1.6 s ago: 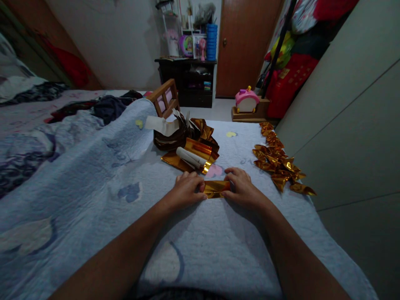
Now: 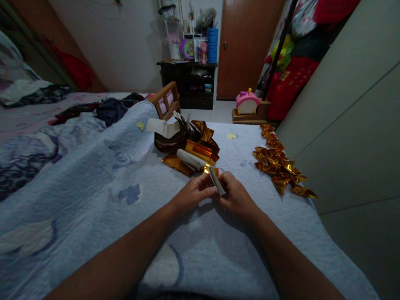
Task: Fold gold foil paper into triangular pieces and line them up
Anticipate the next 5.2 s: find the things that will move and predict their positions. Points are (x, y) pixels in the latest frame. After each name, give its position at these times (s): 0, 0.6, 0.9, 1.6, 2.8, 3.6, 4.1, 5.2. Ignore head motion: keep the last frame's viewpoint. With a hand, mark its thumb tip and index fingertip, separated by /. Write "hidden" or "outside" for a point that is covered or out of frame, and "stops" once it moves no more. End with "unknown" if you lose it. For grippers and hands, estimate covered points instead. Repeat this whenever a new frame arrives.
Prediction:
gold foil paper sheet with grey back: (216, 182) (213, 180) (215, 182) (213, 182) (212, 189) (212, 190) (212, 190) (214, 182)
left hand: (221, 190)/(223, 180) (218, 189)/(220, 179) (217, 190)/(217, 179) (212, 185)/(209, 170) (206, 185)/(210, 171) (206, 185)/(207, 189) (207, 186)/(208, 187) (215, 190)/(212, 194)
right hand: (217, 194)/(217, 188) (217, 192)/(217, 168) (221, 191)/(219, 168) (229, 184)/(220, 179) (220, 202)/(214, 199) (218, 205)/(214, 200) (220, 201)/(215, 199) (217, 195)/(215, 200)

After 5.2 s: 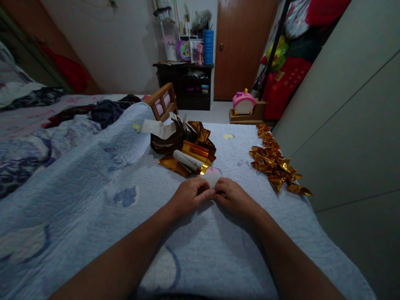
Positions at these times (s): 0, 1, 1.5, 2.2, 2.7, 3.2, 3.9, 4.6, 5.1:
left hand: (212, 190)/(209, 195) (207, 190)/(205, 194) (204, 187)/(202, 190) (205, 187)/(198, 185) (205, 188)/(204, 187) (208, 179)/(210, 175) (208, 180)/(211, 175) (211, 181)/(212, 177) (211, 180)/(213, 176)
right hand: (214, 195)/(213, 201) (222, 188)/(220, 190) (223, 188)/(222, 190) (223, 187)/(221, 179) (223, 187)/(222, 187) (220, 181)/(215, 178) stops

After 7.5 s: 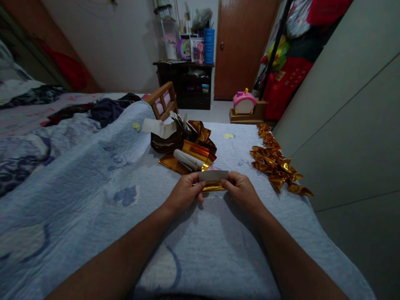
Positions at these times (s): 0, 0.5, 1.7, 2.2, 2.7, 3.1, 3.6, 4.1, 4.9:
left hand: (209, 183)/(212, 181) (208, 182)/(210, 181) (209, 183)/(207, 181) (209, 183)/(207, 181) (209, 184)/(207, 182) (210, 183)/(207, 182) (210, 182)/(209, 180) (210, 183)/(211, 179) (205, 178)/(199, 171)

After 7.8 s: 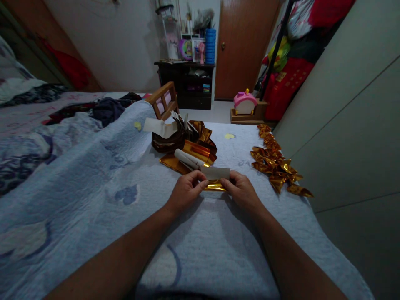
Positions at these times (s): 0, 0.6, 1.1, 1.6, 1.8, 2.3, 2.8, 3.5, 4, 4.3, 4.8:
left hand: (209, 182)/(206, 184) (208, 182)/(205, 183) (208, 181)/(204, 184) (208, 181)/(201, 173) (209, 180)/(204, 173) (210, 180)/(211, 177) (209, 181)/(211, 179) (207, 186)/(208, 187) (206, 185)/(206, 185) (206, 186)/(205, 177) (206, 185)/(207, 177)
right hand: (221, 180)/(217, 180) (221, 180)/(217, 179) (221, 181)/(217, 181) (220, 181)/(216, 180) (221, 181)/(217, 182) (221, 181)/(217, 181) (221, 182)/(215, 181) (222, 184)/(220, 188) (223, 184)/(223, 188) (223, 184)/(223, 187) (223, 184)/(224, 181)

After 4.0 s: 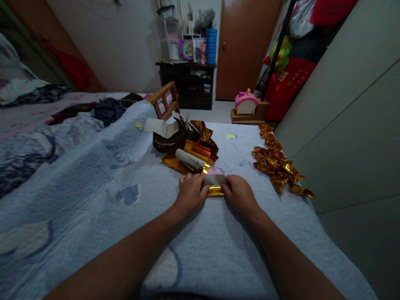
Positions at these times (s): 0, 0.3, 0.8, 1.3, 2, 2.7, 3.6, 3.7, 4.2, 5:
left hand: (207, 186)/(207, 185) (207, 186)/(206, 177) (207, 186)/(208, 177) (208, 187)/(210, 185) (210, 185)/(212, 185) (212, 196)/(213, 197) (212, 198)/(216, 196) (212, 200)/(216, 196) (212, 198)/(213, 200) (214, 193)/(212, 191)
right hand: (224, 184)/(224, 189) (224, 184)/(224, 187) (224, 184)/(225, 182) (225, 184)/(222, 186) (225, 184)/(220, 185) (218, 186)/(220, 186) (217, 187)/(218, 179) (218, 188)/(217, 177) (222, 186)/(220, 170) (219, 187)/(217, 188)

